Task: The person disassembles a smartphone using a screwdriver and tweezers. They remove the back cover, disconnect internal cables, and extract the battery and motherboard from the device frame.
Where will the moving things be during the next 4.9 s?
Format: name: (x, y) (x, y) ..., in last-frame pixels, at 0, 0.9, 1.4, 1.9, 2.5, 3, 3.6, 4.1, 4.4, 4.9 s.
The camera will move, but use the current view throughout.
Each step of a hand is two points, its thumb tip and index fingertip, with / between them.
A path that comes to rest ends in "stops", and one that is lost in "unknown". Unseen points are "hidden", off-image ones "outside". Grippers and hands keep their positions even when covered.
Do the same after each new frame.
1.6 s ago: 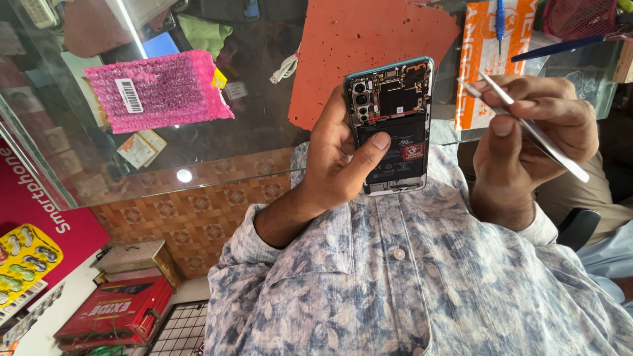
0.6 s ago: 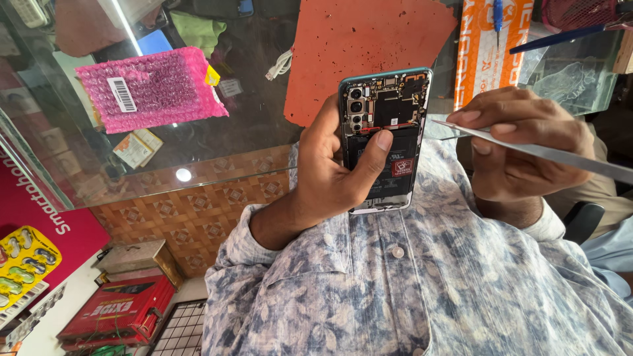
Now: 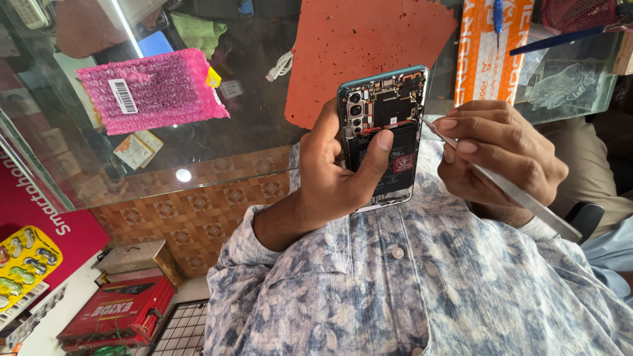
opened teal smartphone: (383, 136) (386, 142) (386, 134) (385, 141) (373, 131) (367, 131) (387, 87) (417, 112) (414, 123) (380, 95)
long straight metal tweezers: (504, 184) (514, 173) (476, 203) (510, 182) (530, 110) (481, 35) (466, 33) (469, 31) (470, 31) (467, 35)
black phone battery with red label: (386, 163) (393, 167) (393, 159) (394, 166) (379, 156) (365, 159) hidden hidden hidden hidden
left hand: (386, 136)/(377, 104) (385, 141)/(378, 109) (389, 146)/(373, 111) (386, 146)/(377, 118) (373, 125)/(369, 99) (371, 106)/(378, 88) (378, 111)/(373, 60) (387, 122)/(390, 98) (371, 120)/(393, 103) (387, 110)/(376, 61)
right hand: (452, 130)/(472, 137) (461, 133)/(478, 136) (430, 148)/(448, 149) (456, 134)/(480, 142) (469, 92)/(489, 86) (465, 66)/(478, 60) (452, 65)/(465, 58) stops

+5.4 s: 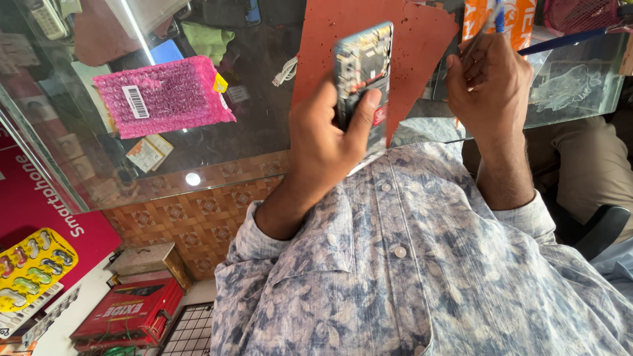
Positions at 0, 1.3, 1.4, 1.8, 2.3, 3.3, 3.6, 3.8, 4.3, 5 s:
opened teal smartphone: (363, 94) (365, 103) (367, 103) (361, 98) (358, 91) (350, 95) (350, 96) (350, 97) (348, 100) (341, 99)
long straight metal tweezers: (479, 36) (459, 48) (462, 40) (468, 43) stops
black phone battery with red label: (368, 114) (366, 125) (368, 125) (363, 121) (360, 111) (352, 117) (352, 119) (352, 120) (350, 122) (344, 117)
left hand: (374, 94)/(368, 79) (393, 98)/(358, 50) (397, 98)/(362, 49) (387, 90)/(361, 52) (390, 84)/(359, 45) (379, 85)/(350, 51) (379, 86)/(349, 54) (380, 88)/(350, 53) (378, 90)/(348, 57) (372, 87)/(338, 54)
right hand: (455, 58)/(469, 62) (446, 72)/(466, 52) (452, 62)/(473, 40) (585, 69)/(578, 85) (512, 82)/(514, 91) (620, 47)/outside (617, 45)/(631, 31) (623, 37)/outside outside (628, 26)/outside

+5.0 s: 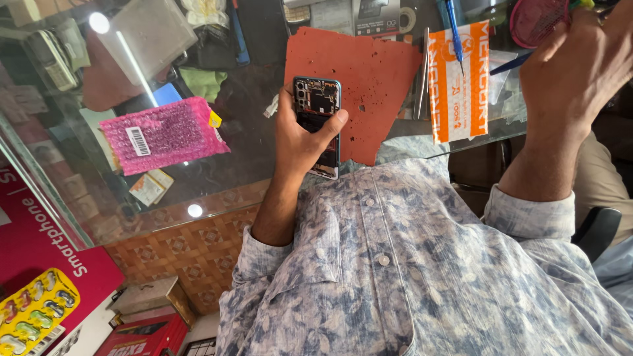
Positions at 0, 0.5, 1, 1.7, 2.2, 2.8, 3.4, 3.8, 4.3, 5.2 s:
opened teal smartphone: (318, 126) (310, 117) (318, 119) (330, 144) (342, 151) (341, 149) (343, 148) (344, 150) (346, 150) (352, 159)
curved-tip metal tweezers: hidden hidden (575, 58) (441, 84) (424, 176) (406, 183) (407, 178) (432, 174) (418, 184) (403, 172)
black phone battery with red label: (321, 141) (312, 124) (320, 131) (335, 161) (351, 172) (351, 169) (353, 170) (354, 171) (357, 170) (361, 177)
left hand: (343, 114)/(314, 87) (340, 104)/(290, 73) (350, 110)/(298, 76) (336, 123)/(311, 84) (349, 149)/(313, 108) (350, 155)/(308, 117) (353, 157)/(310, 120) (352, 161)/(311, 118) (356, 163)/(316, 125) (361, 173)/(323, 144)
right hand: (564, 52)/(570, 45) (588, 35)/(579, 33) (623, 86)/(615, 71) (415, 90)/(418, 78) (400, 165)/(428, 160) (388, 161)/(408, 169) (387, 161)/(403, 166) (408, 152)/(423, 159) (400, 162)/(420, 175) (400, 176)/(414, 184)

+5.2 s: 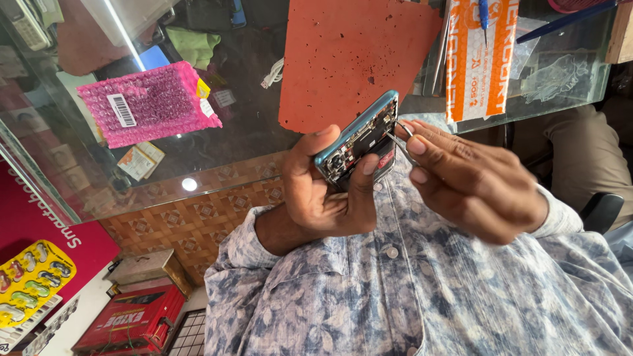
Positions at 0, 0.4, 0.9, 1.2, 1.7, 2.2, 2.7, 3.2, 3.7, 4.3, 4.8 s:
opened teal smartphone: (360, 144) (365, 149) (319, 128) (321, 128) (332, 130) (353, 154) (360, 155) (358, 154) (359, 153) (359, 153) (365, 145)
long straight metal tweezers: (442, 42) (442, 42) (442, 42) (442, 42) (444, 28) (463, 41) (513, 101) (486, 140) (463, 170) (453, 170) (432, 185)
curved-tip metal tweezers: (415, 158) (476, 159) hidden hidden hidden hidden hidden hidden hidden hidden hidden
black phone battery with red label: (371, 165) (379, 173) (331, 150) (333, 149) (340, 150) (354, 174) (359, 175) (360, 175) (361, 173) (362, 172) (368, 167)
orange and white plastic packet: (480, 56) (480, 56) (480, 56) (480, 56) (480, 56) (500, 29) (491, 46) stops
left hand: (369, 159)/(328, 127) (370, 150)/(327, 100) (318, 112)/(278, 69) (319, 112)/(285, 71) (332, 122)/(300, 69) (355, 148)/(332, 87) (365, 141)/(342, 93) (366, 143)/(338, 93) (365, 141)/(337, 92) (364, 140)/(337, 93) (370, 143)/(341, 97)
right hand: (413, 162)/(428, 171) (454, 153)/(470, 145) outside unknown

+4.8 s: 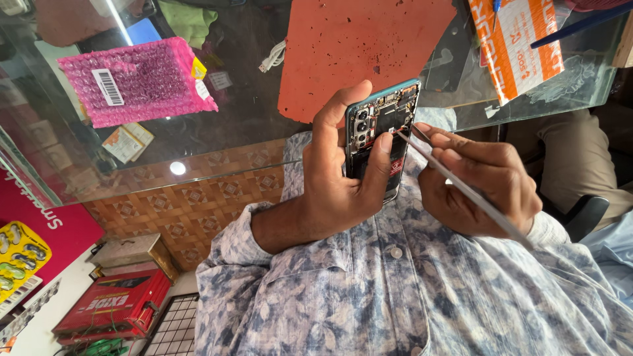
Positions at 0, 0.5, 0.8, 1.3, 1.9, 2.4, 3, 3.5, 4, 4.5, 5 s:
opened teal smartphone: (380, 141) (375, 149) (375, 149) (378, 144) (378, 148) (379, 150) (376, 150) (389, 153) (387, 151) (396, 165) (397, 175)
long straight metal tweezers: (465, 189) (501, 169) (512, 170) (470, 206) (493, 195) (485, 194) (556, 190) (453, 193) (449, 180) (446, 214) (420, 234)
black phone battery with red label: (382, 164) (383, 171) (382, 172) (386, 167) (390, 170) (391, 173) (382, 172) (390, 179) (389, 175) (396, 186) (392, 181)
left hand: (385, 139)/(359, 89) (379, 139)/(347, 94) (379, 138)/(346, 91) (383, 151)/(347, 106) (382, 153)/(340, 119) (381, 149)/(342, 103) (370, 144)/(351, 88) (381, 160)/(368, 101) (383, 150)/(367, 103) (389, 176)/(375, 137) (385, 181)/(375, 158)
right hand: (435, 147)/(451, 148) (464, 134)/(480, 139) (469, 141)/(489, 137) (433, 157)/(460, 169) (456, 152)/(475, 154) (450, 145)/(460, 143) (496, 170)/(492, 168) (447, 177)/(418, 146) (448, 170)/(432, 139) (439, 171)/(422, 172) (410, 191)/(418, 179)

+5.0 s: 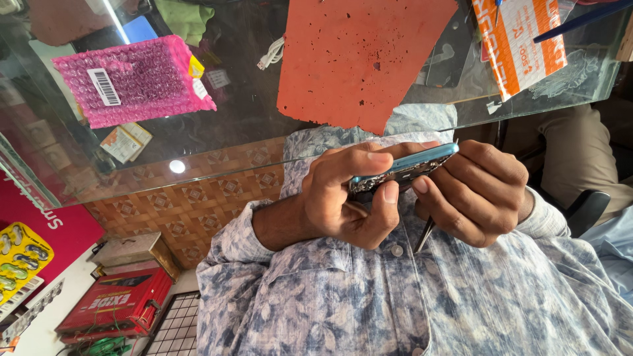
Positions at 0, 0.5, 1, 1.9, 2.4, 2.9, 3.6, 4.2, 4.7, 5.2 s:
opened teal smartphone: (400, 172) (388, 151) (390, 149) (386, 145) (370, 123) (383, 124) (375, 119) (373, 107) (377, 84) (360, 70)
long straight metal tweezers: (425, 233) (538, 179) (462, 177) (462, 174) (410, 156) (416, 137) (441, 156) (426, 194) (402, 213) (495, 208)
black phone battery with red label: (395, 179) (391, 174) (389, 173) (387, 168) (370, 143) (378, 147) (382, 159) (386, 156) (389, 142) (437, 133)
left hand: (388, 179)/(377, 155) (386, 146)/(368, 98) (377, 141)/(375, 90) (361, 135)/(366, 84) (324, 119)/(347, 61) (350, 114)/(369, 65) (341, 117)/(353, 73) (351, 115)/(339, 72) (353, 117)/(322, 81) (312, 94)/(280, 59)
right hand: (413, 188)/(421, 176) (482, 154)/(480, 153) (413, 141)/(425, 134) (419, 143)/(428, 132) (386, 142)/(384, 108) (389, 146)/(404, 114) (382, 155)/(396, 137) (381, 154)/(403, 151) (385, 142)/(400, 149) (450, 148)/(489, 151)

